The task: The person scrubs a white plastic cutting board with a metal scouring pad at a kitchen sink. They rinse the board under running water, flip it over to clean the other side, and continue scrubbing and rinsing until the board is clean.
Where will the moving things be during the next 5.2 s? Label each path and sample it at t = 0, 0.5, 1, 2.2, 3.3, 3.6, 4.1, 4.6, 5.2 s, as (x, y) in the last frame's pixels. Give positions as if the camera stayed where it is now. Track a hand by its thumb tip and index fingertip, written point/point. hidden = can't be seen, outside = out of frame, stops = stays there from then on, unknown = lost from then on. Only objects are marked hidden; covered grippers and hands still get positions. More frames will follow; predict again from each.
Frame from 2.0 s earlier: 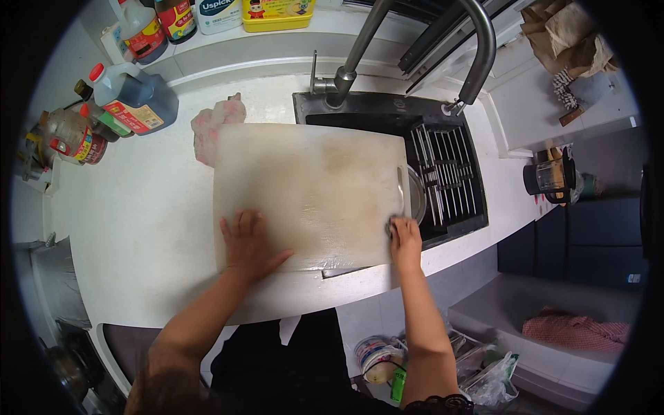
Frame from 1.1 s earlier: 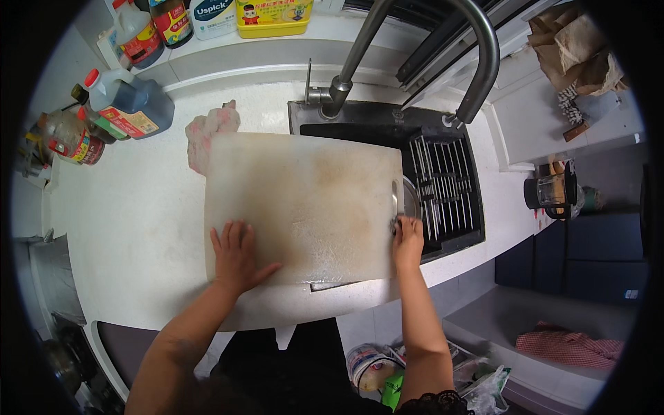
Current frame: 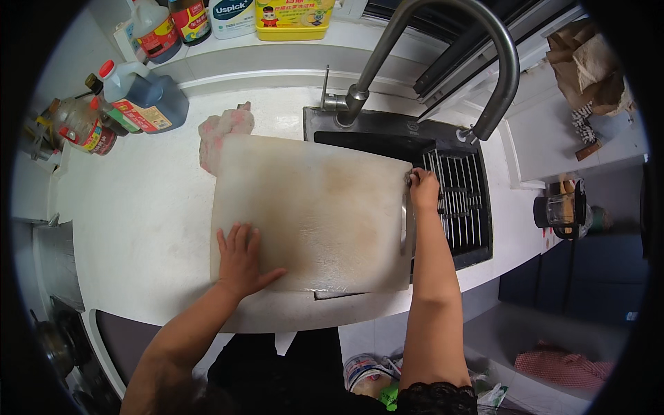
metal scouring pad: (412, 177) (410, 169) (394, 203) (340, 267) (354, 278) (337, 277) (303, 270) (303, 232) (292, 263)
left hand: (278, 272)/(255, 232) (279, 272)/(254, 232) (282, 271)/(258, 232) (267, 271)/(256, 230) (249, 275)/(256, 231) (246, 276)/(254, 232) (234, 270)/(244, 223) (234, 270)/(236, 221) (243, 273)/(238, 223)
right hand: (413, 176)/(414, 171) (411, 167)/(411, 163) (399, 202)/(399, 194) (339, 270)/(341, 263) (352, 279)/(351, 275) (339, 280)/(338, 275) (303, 276)/(302, 266) (305, 234)/(305, 228) (299, 271)/(295, 260)

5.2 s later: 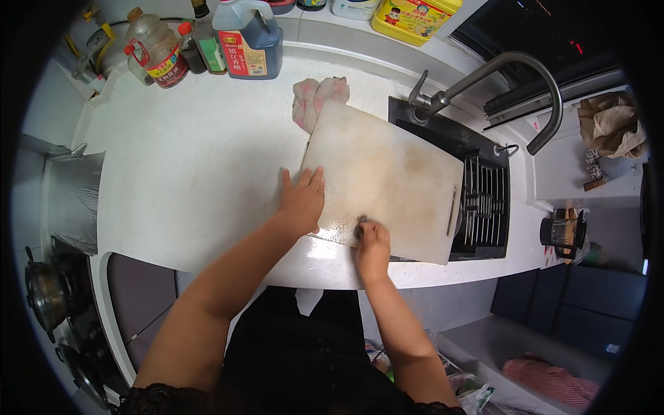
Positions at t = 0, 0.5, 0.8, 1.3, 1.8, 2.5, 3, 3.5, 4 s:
metal scouring pad: (361, 226) (350, 229) (384, 220) (374, 225) (355, 226) (360, 220) (352, 228) (357, 216) (394, 209)
right hand: (366, 234)/(365, 224) (354, 240)/(352, 226) (384, 226)/(384, 219) (373, 229)/(375, 223) (359, 236)/(357, 222) (365, 225)/(366, 210) (346, 241)/(351, 226) (361, 220)/(362, 208) (392, 215)/(392, 207)

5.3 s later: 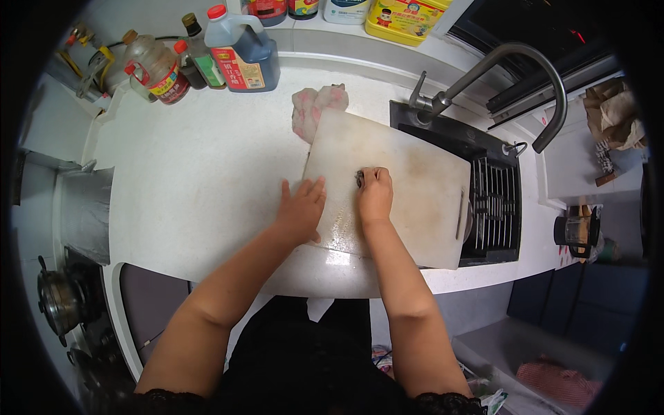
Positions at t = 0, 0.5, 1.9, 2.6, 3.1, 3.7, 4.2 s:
metal scouring pad: (361, 178) (363, 163) (354, 159) (356, 154) (357, 146) (351, 158) (385, 167)
right hand: (364, 187)/(362, 176) (365, 170)/(361, 162) (357, 160)/(356, 154) (357, 155)/(356, 151) (358, 147)/(358, 143) (352, 166)/(352, 161) (387, 173)/(384, 166)

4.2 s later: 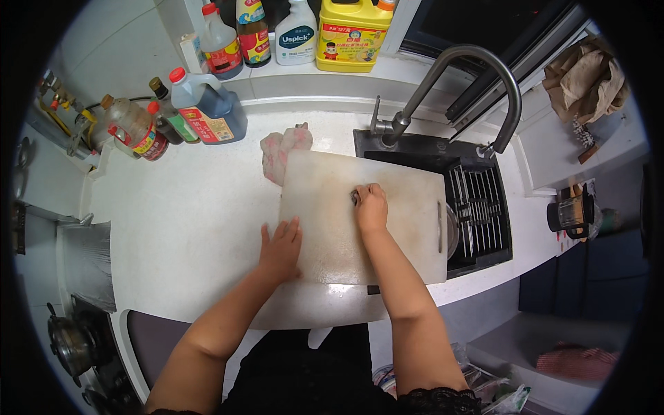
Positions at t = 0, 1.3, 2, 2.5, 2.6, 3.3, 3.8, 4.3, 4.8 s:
white plastic cutting board: (363, 218) (364, 218) (366, 219) (370, 214) (372, 209) (398, 224) (399, 218) (406, 217) (414, 217)
metal scouring pad: (357, 196) (348, 255) (362, 256) (384, 251) (384, 259) (397, 212) (337, 138) (420, 211) (424, 189)
left hand: (297, 276)/(296, 231) (301, 262)/(294, 225) (292, 226)/(285, 219) (318, 222)/(317, 210) (327, 222)/(325, 210) (356, 245)/(347, 229) (362, 245)/(354, 229) (370, 239)/(362, 221) (385, 234)/(376, 217)
right hand: (360, 202)/(356, 196) (352, 258)/(345, 247) (361, 257)/(359, 248) (382, 254)/(380, 244) (384, 259)/(381, 250) (396, 209)/(397, 188) (340, 131)/(352, 111) (426, 207)/(421, 205) (431, 180)/(424, 179)

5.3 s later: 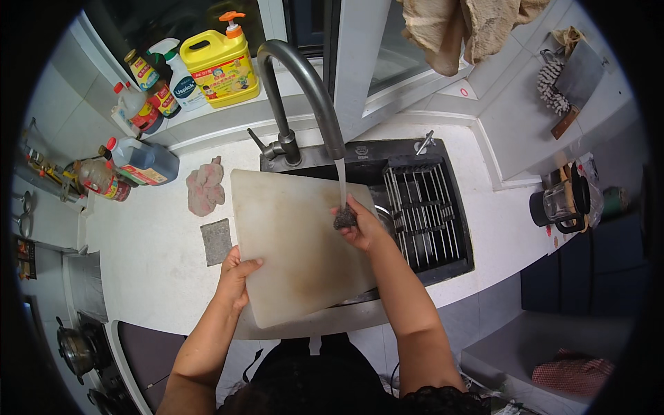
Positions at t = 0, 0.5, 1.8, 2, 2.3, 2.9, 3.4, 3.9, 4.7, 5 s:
white plastic cutting board: (302, 244) (297, 257) (316, 253) (303, 237) (287, 226) (286, 232) (299, 234) (307, 239) stops
metal scouring pad: (344, 218) (388, 240) (413, 238) (396, 229) (377, 217) (372, 229) (372, 240) (341, 231) (318, 235) (292, 224)
left hand: (261, 261)/(260, 244) (235, 267)/(239, 248) (234, 274)/(237, 253) (228, 269)/(227, 246) (220, 262)/(216, 241) (231, 272)/(227, 246) (252, 259)/(252, 240) (256, 257)/(257, 250) (321, 222)/(325, 222) (302, 219)/(303, 217)
right hand: (346, 196)/(337, 210) (381, 227)/(381, 227) (408, 228)/(408, 228) (393, 220)/(394, 218) (373, 210)/(374, 204) (370, 225)/(372, 219) (371, 233)/(373, 224) (343, 218)/(343, 214) (354, 220)/(345, 219) (345, 209)/(340, 209)

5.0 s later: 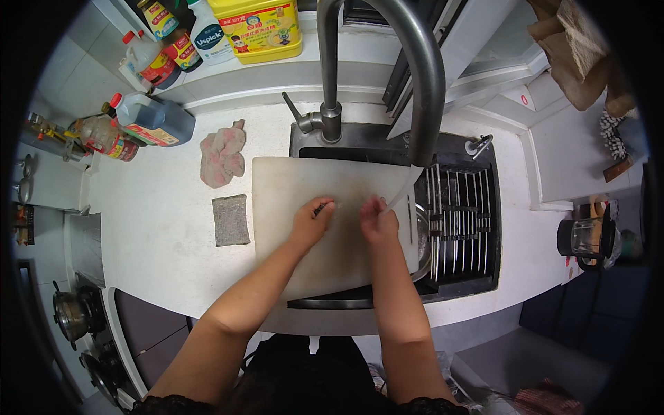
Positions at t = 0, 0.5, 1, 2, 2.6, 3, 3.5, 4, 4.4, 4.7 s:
metal scouring pad: (320, 210) (294, 215) (260, 207) (261, 201) (262, 198) (263, 197) (261, 200) (258, 200) (253, 205) (255, 205)
left hand: (332, 207)/(332, 203) (301, 217)/(300, 197) (270, 204)/(259, 189) (266, 206)/(258, 187) (268, 205)/(260, 188) (268, 203)/(260, 186) (268, 206)/(260, 188) (267, 203)/(257, 189) (263, 207)/(251, 193) (265, 209)/(254, 195)
right hand: (379, 199)/(374, 198) (396, 216)/(396, 217) (305, 210)/(306, 196) (289, 197)/(296, 178) (381, 193)/(398, 182) (382, 203)/(374, 203) (311, 182)/(320, 160) (388, 206)/(378, 206) (282, 258)/(288, 227) (394, 235)/(411, 222)

